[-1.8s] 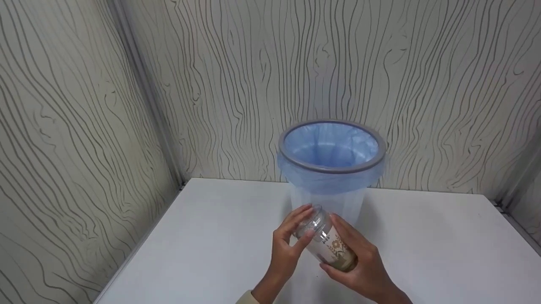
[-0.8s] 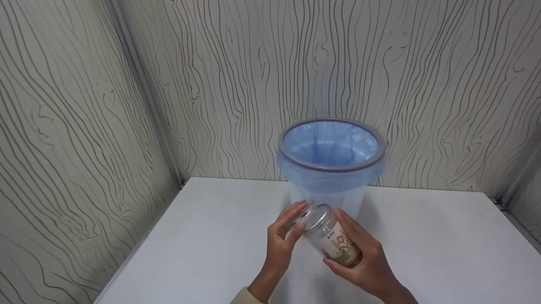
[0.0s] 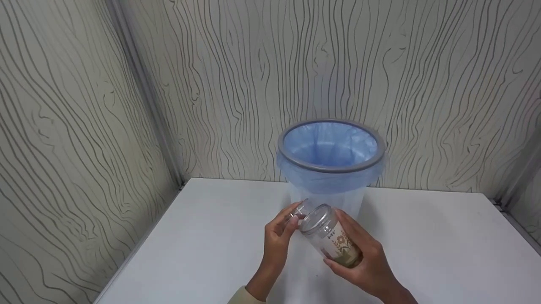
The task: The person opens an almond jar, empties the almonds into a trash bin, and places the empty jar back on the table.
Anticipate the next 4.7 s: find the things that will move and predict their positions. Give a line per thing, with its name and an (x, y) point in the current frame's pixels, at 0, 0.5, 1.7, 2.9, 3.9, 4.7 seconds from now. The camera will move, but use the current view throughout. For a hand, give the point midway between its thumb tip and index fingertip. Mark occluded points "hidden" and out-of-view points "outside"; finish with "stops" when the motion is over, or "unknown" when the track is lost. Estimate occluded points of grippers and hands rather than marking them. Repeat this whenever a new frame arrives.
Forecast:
left hand: (305, 216) (300, 215) (302, 214) (300, 214) (298, 215) (294, 216)

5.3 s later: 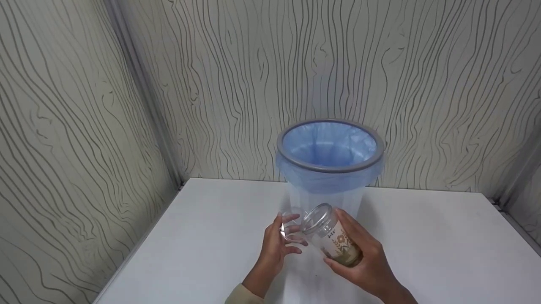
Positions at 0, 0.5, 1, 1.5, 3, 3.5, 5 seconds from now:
clear round plastic lid: (293, 225) (295, 231) (297, 234) (297, 237) (301, 248) (303, 252) (305, 260)
left hand: (297, 221) (300, 224) (300, 227) (300, 230) (307, 233) (308, 236) (307, 249)

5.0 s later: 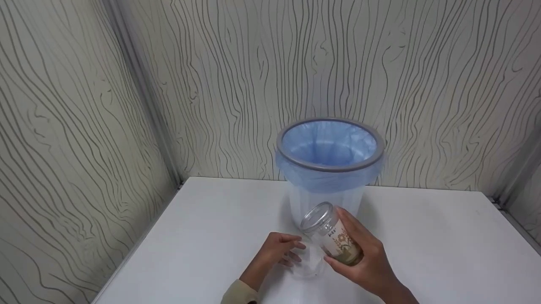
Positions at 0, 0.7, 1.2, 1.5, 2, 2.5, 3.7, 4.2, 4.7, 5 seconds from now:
left hand: (307, 248) (305, 250) (302, 247) (301, 245) (299, 244) (297, 241) (277, 158) (290, 140) (297, 142) (295, 144)

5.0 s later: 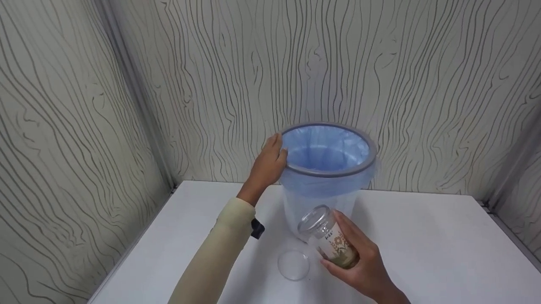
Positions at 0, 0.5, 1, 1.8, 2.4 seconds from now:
clear almond jar with white label: (327, 238) (326, 238) (332, 235) (344, 223) (352, 202)
right hand: (336, 246) (335, 247) (339, 244) (352, 230) (358, 211)

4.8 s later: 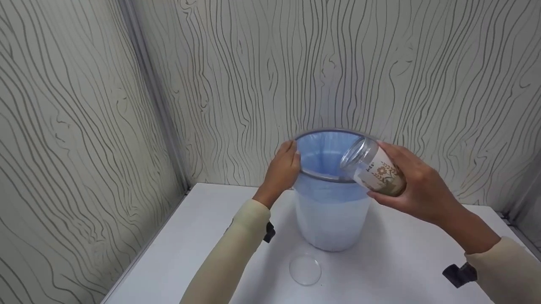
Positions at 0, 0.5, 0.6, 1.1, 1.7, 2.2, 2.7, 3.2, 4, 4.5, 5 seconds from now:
clear almond jar with white label: (373, 168) (375, 165) (376, 162) (377, 155) (379, 151) (380, 148) (382, 146) (382, 145) (377, 148) stops
right hand: (380, 179) (383, 175) (384, 172) (386, 165) (390, 160) (389, 158) (392, 155) (391, 154) (389, 157) stops

